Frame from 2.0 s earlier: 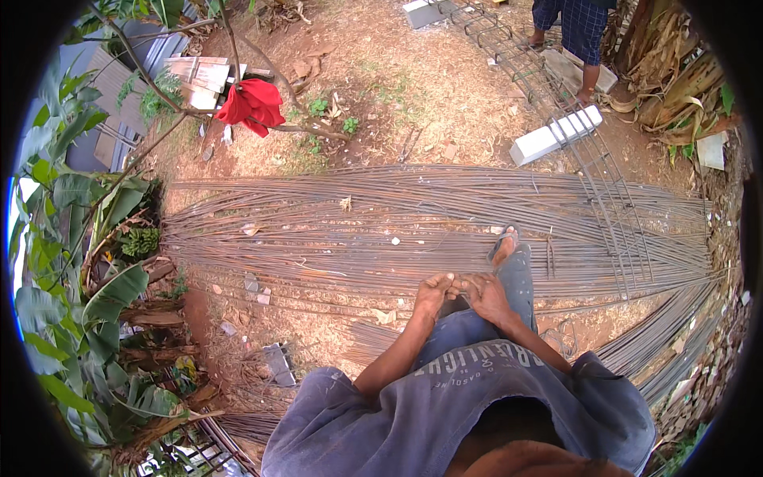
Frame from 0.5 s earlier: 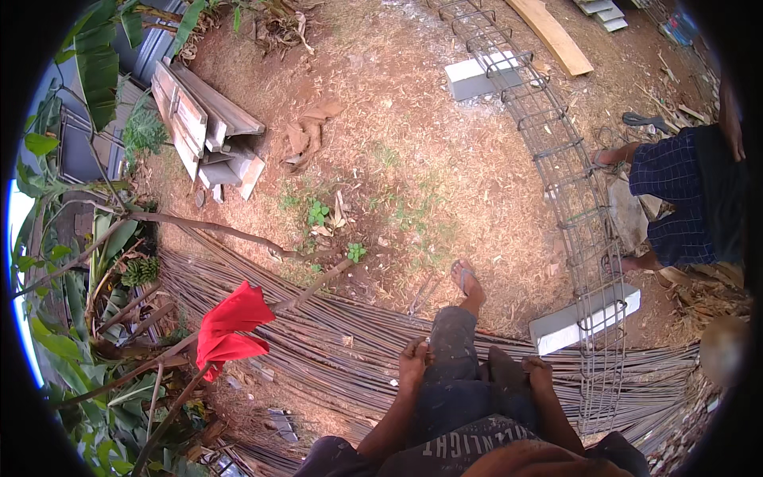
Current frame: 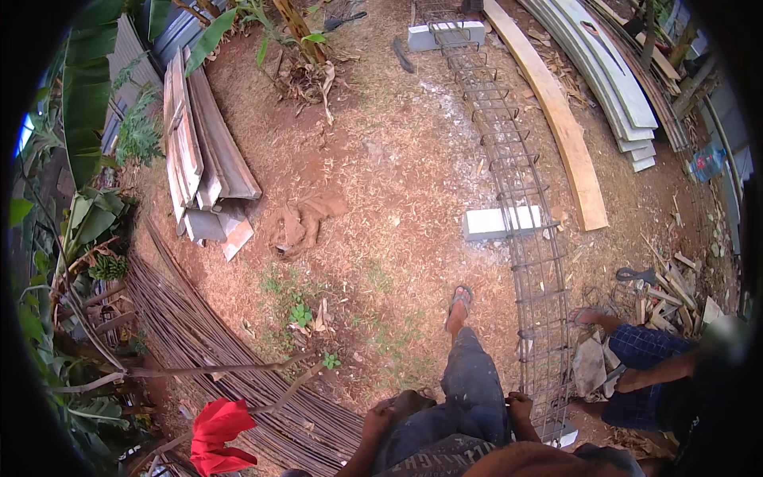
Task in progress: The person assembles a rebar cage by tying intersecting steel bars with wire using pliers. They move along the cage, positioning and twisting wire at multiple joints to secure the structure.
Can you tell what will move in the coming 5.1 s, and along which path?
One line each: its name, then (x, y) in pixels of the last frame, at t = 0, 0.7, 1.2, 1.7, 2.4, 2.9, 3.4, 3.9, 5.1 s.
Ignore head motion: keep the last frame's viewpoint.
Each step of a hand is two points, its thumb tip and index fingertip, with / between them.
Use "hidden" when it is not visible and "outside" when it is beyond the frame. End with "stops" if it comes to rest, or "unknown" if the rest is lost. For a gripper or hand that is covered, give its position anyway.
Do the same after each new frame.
bundle of grey tie wire: (402, 55) (402, 55) (402, 55) (402, 55) (385, 39) (364, 14) (369, 8) (369, 9) outside
left hand: (390, 406)/(390, 404) (365, 176)/(366, 182) (347, 105)/(345, 111) (361, 70)/(354, 73) (354, 58)/(351, 60) (362, 18)/(359, 22) (367, 7)/(366, 14) (372, 4)/(372, 12) outside
right hand: (508, 399)/(508, 393) (478, 169)/(476, 171) (437, 93)/(439, 97) (418, 81)/(421, 85) (390, 39)/(391, 44) (361, 7)/(359, 15) (352, 0)/(361, 2) outside/(361, 1) outside

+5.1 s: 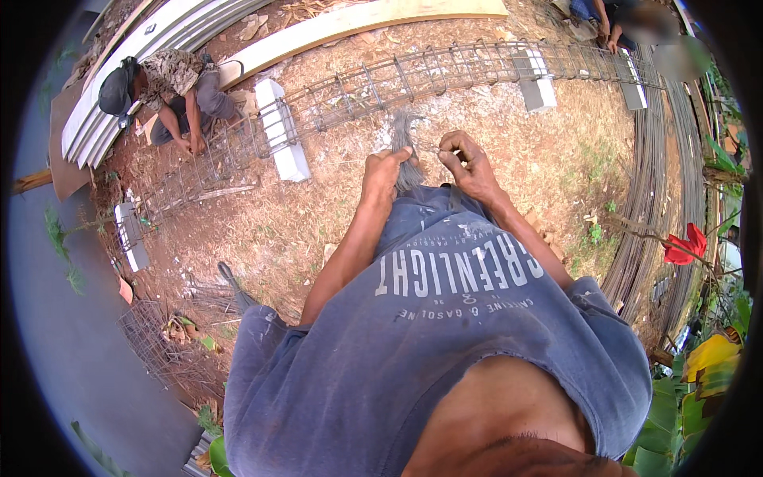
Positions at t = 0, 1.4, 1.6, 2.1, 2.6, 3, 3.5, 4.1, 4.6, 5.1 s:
bundle of grey tie wire: (405, 149) (553, 123) (572, 136) (598, 131) (610, 135) (616, 130) (644, 171) stops
thin strand of tie wire: (434, 150) hidden hidden hidden hidden hidden hidden hidden (702, 155) (706, 137)
left hand: (410, 148)/(416, 158) (598, 118)/(589, 118) (612, 123)/(605, 123) (640, 128)/(634, 128) (644, 130)/(639, 128) (656, 137)/(651, 133) (672, 147)/(666, 144) (713, 144)/(712, 148) (718, 135)/(717, 140) (713, 108)/(710, 110)
right hand: (440, 154)/(444, 154) (637, 139)/(629, 145) (652, 136)/(647, 141) (693, 159)/(687, 160) (725, 201)/(721, 201) (721, 197)/(717, 197) (707, 176)/(705, 176) (690, 169)/(687, 169) (687, 173)/(684, 172) (698, 171)/(694, 171)

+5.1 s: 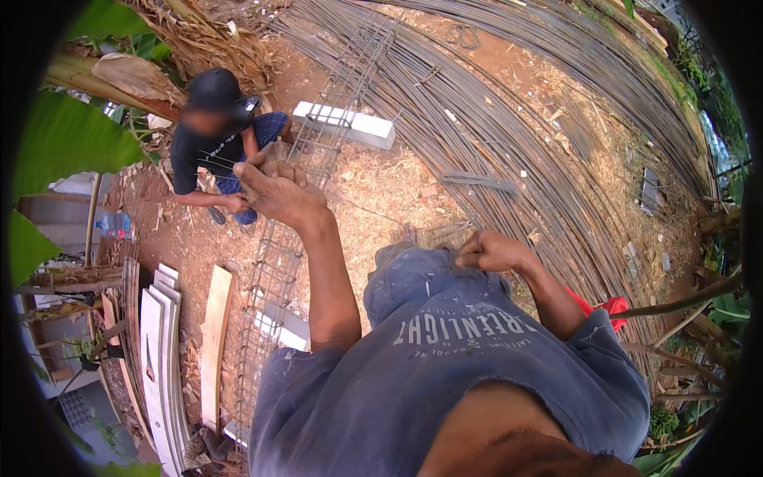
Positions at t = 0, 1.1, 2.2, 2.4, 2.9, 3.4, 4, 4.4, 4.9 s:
thin strand of tie wire: (364, 210) hidden (370, 304) (365, 314) (395, 300) (306, 344) (236, 370) (257, 357) (266, 350)
left hand: (242, 170)/(266, 164) (286, 374)/(281, 361) (327, 345)/(332, 342) (330, 350)/(331, 349) (378, 330)/(362, 315) (251, 355)/(251, 345) (191, 390)/(190, 389) (204, 387)/(204, 385) (231, 392)/(223, 392)
right hand: (460, 257)/(460, 253) (433, 250)/(442, 256) (457, 209)/(462, 200) (470, 207)/(469, 202) (454, 225)/(450, 210) (358, 333)/(354, 326) (308, 329)/(305, 322) (326, 312)/(333, 307) (342, 283)/(352, 268)

